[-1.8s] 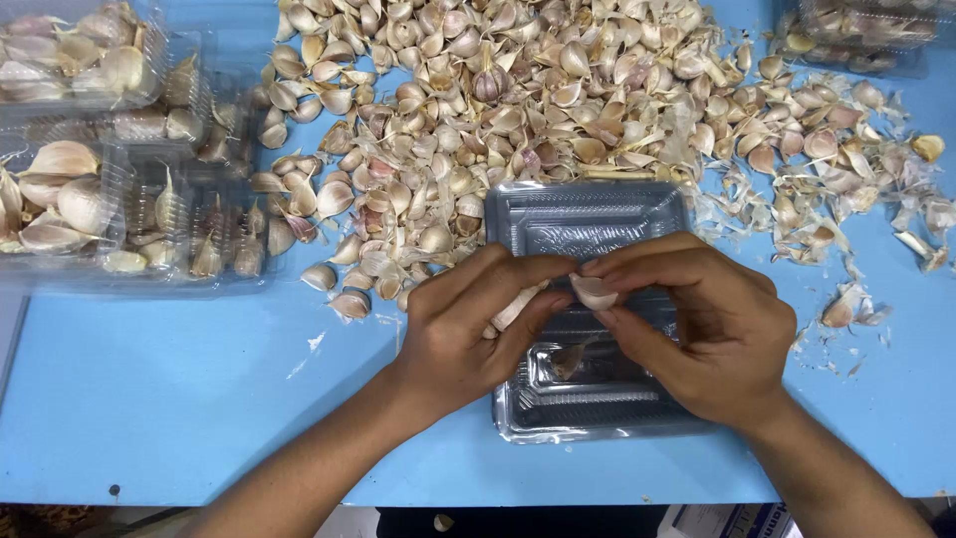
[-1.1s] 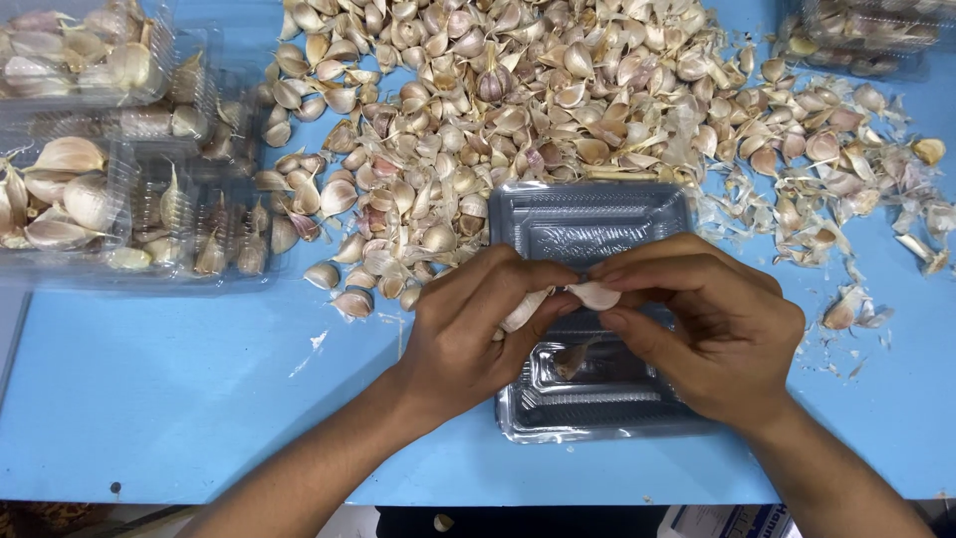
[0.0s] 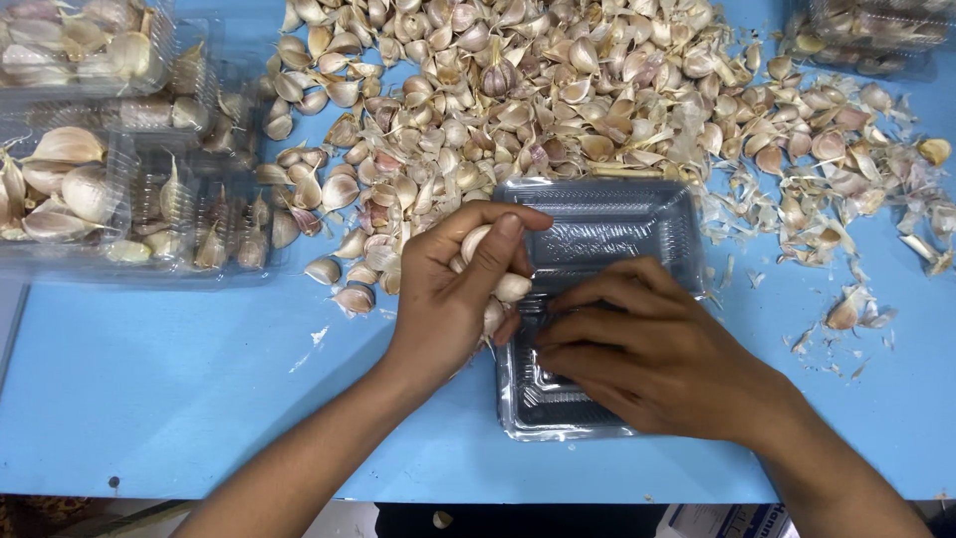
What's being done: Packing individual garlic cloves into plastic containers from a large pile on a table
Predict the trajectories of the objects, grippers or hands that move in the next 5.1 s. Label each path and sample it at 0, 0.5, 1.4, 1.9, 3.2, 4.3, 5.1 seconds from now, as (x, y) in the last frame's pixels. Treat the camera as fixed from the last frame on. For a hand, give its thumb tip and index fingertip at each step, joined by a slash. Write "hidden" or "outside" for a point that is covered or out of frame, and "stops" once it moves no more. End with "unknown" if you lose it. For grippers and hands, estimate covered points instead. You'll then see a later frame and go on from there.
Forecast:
small pale garlic clove: (512, 287) (542, 321) (592, 295) (597, 299) (566, 361) stops
beige papery garlic clove: hidden hidden hidden hidden (517, 285) (589, 282) (596, 307)
left hand: (515, 222)/(545, 229) (559, 259)/(582, 265) (568, 295)/(573, 283) (578, 304)/(570, 294) (566, 282)/(558, 323) (574, 297)/(569, 266) (581, 307)/(578, 300)
right hand: (554, 372)/(538, 363) (563, 336)/(553, 316) (611, 304)/(621, 286) (604, 310)/(611, 277) (577, 325)/(583, 296) (613, 297)/(626, 261) (628, 303)/(626, 292)

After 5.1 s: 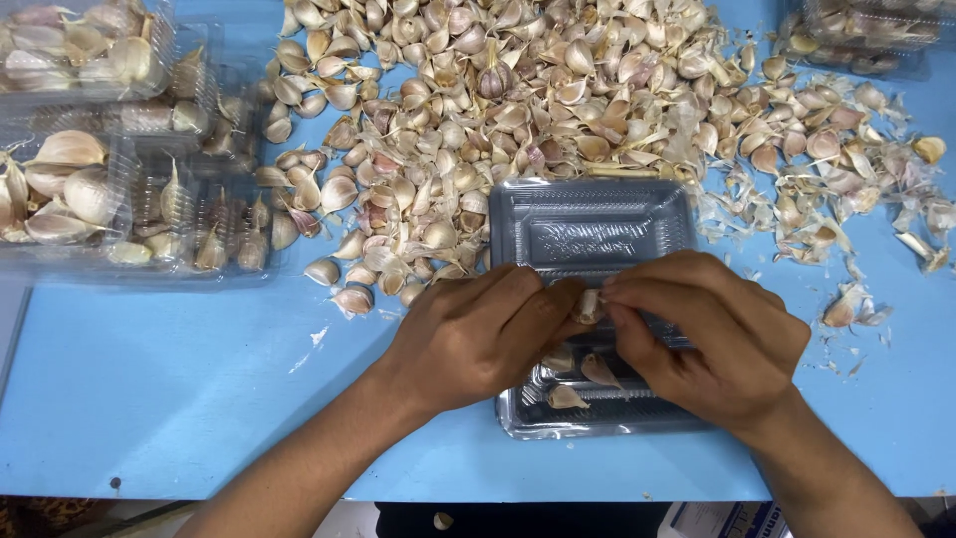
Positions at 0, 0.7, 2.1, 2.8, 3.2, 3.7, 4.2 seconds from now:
beige papery garlic clove: (589, 305) (568, 273) (587, 289) (594, 300) (564, 272) (585, 290) (562, 268)
left hand: (573, 306)/(570, 299) (550, 286)/(541, 249) (578, 297)/(574, 264) (573, 310)/(582, 281) (553, 286)/(559, 249) (563, 296)/(579, 256) (552, 285)/(560, 250)
right hand: (619, 301)/(617, 290) (697, 220)/(696, 229) (604, 300)/(614, 292) (628, 309)/(636, 306) (768, 173)/(758, 188) (618, 323)/(613, 268) (738, 170)/(743, 185)

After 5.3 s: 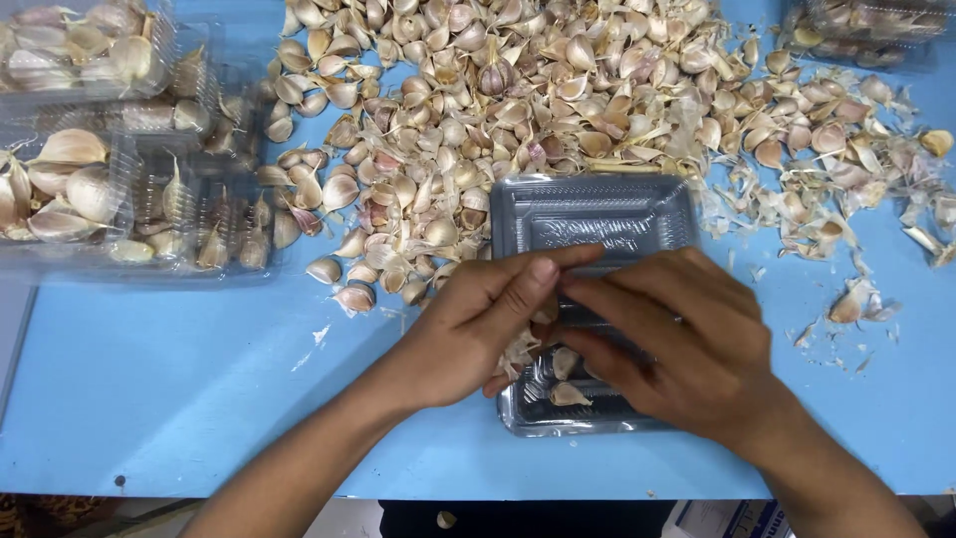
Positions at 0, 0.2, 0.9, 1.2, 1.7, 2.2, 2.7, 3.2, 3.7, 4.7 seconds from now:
slim garlic clove: hidden (552, 321) (579, 283) (583, 285) (584, 287) (581, 323) (533, 355) stops
round plump garlic clove: hidden hidden hidden hidden hidden hidden hidden (546, 327) (572, 313) (593, 293)
left hand: (547, 269)/(597, 251) (557, 277)/(603, 256) (556, 277)/(569, 271) (557, 280)/(561, 273) (557, 288)/(555, 282) (504, 232)/(487, 249) (502, 219)/(538, 229) (550, 260)/(589, 263) (542, 251)/(581, 254) (583, 302)/(588, 270)
right hand: (568, 333)/(576, 286) (552, 359)/(567, 298) (597, 300)/(596, 290) (598, 296)/(595, 293) (586, 303)/(607, 284) (581, 329)/(575, 319) (555, 342)/(543, 322) (565, 322)/(564, 311) (599, 309)/(601, 298) (626, 290)/(624, 284)

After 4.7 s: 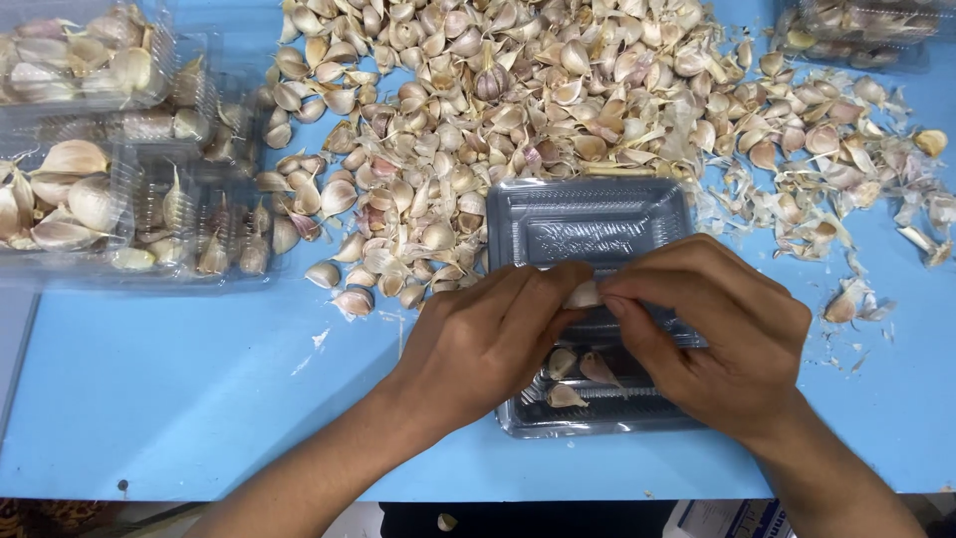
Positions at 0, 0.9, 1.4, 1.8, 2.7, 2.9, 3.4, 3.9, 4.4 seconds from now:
round plump garlic clove: (584, 294) (577, 296) (578, 302) (582, 308) (591, 321) (570, 343) (535, 389) stops
tan wedge-shaped garlic clove: hidden hidden hidden hidden hidden hidden (528, 287) (564, 323) (587, 292)
left hand: (575, 303)/(579, 271) (552, 293)/(560, 281) (581, 306)/(572, 279) (593, 318)/(574, 292) (586, 336)/(548, 316) (549, 296)/(548, 301) (575, 308)/(559, 237) (586, 339)/(587, 267) (565, 309)/(579, 272)
right hand: (616, 291)/(614, 285) (690, 207)/(691, 178) (605, 321)/(599, 284) (617, 314)/(609, 294) (591, 340)/(579, 298) (578, 359)/(568, 326) (598, 318)/(592, 290) (580, 343)/(577, 306) (617, 300)/(615, 281)

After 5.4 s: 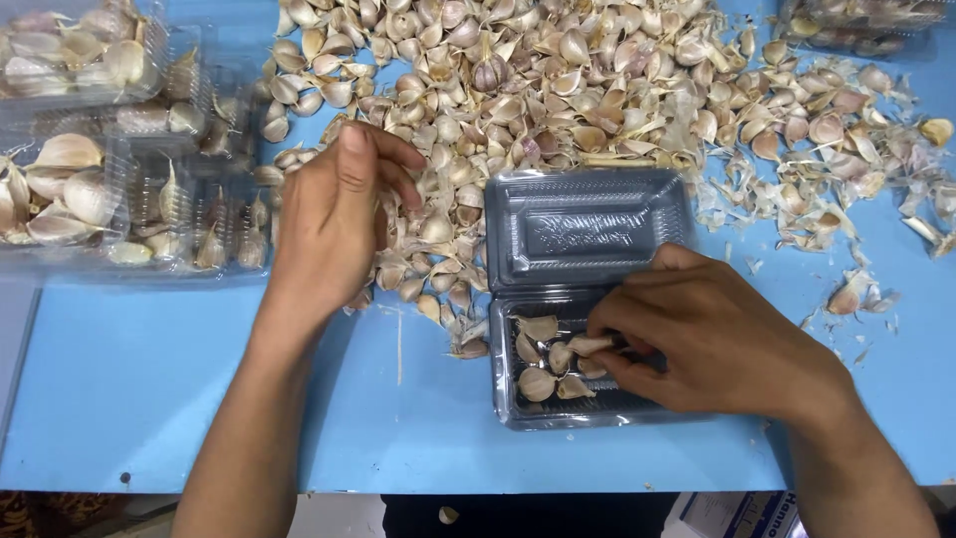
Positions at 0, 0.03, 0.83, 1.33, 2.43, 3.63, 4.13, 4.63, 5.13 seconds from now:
long yellowish garlic clove: hidden hidden (508, 312) hidden (625, 236) (622, 240) (606, 253) (613, 249) (599, 273)
large pale pink garlic clove: hidden hidden hidden hidden (604, 281) (594, 283) (589, 297) (587, 288) (572, 304)
left hand: (356, 133)/(422, 169) (350, 129)/(431, 180) (433, 231)/(497, 279) (517, 282)/(540, 260) (573, 289)/(583, 276) (429, 191)/(480, 188) (559, 290)/(574, 283) (483, 218)/(491, 210) (557, 311)/(559, 287)
right hand: (584, 359)/(600, 340) (585, 358)/(598, 340) (509, 358)/(493, 330) (543, 328)/(524, 301) (629, 263)/(617, 248) (622, 270)/(624, 259) (605, 281)/(599, 265) (614, 282)/(614, 263) (601, 299)/(597, 269)

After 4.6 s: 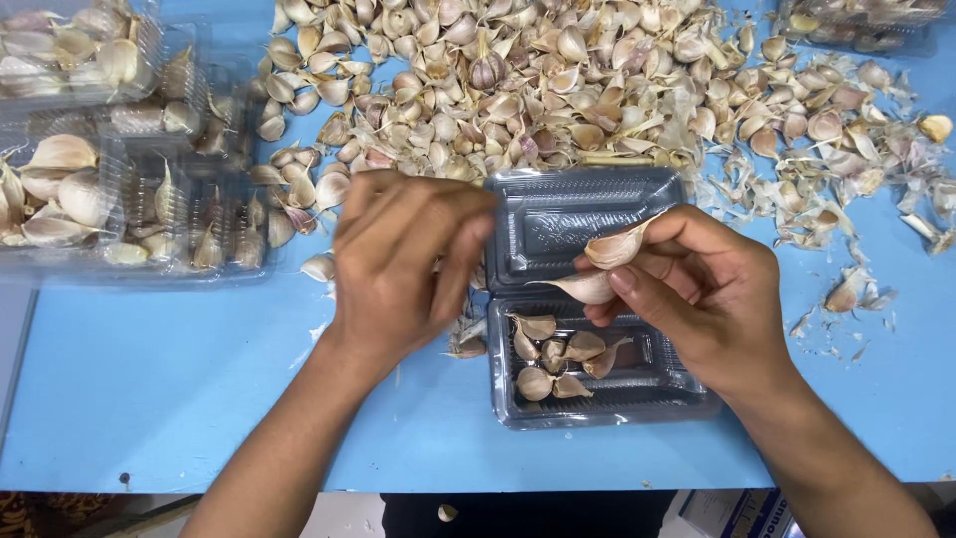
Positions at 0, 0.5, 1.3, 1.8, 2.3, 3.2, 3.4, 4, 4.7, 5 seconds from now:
long yellowish garlic clove: (615, 247) (601, 270) (625, 376) (605, 388) stops
large pale pink garlic clove: (589, 285) (574, 302) (581, 325) (574, 331) stops
handful of garlic cloves: hidden hidden hidden hidden hidden (442, 7) outside (413, 54) (376, 128) (351, 140)
left hand: (484, 215)/(492, 207) (559, 309)/(562, 285) (583, 312)/(562, 324) (534, 253)/(515, 257) (531, 256)/(512, 259) (528, 254)/(505, 258) (521, 248)/(509, 252) (322, 152)/(374, 114) (338, 133)/(363, 119) (305, 141)/(345, 112)
right hand: (617, 279)/(616, 261) (603, 297)/(599, 266) (633, 397)/(628, 383) (651, 241)/(648, 223) (530, 37)/outside (438, 49)/(437, 24) outside (386, 57)/(375, 68) (373, 121)/(336, 116) (316, 153)/(292, 131)

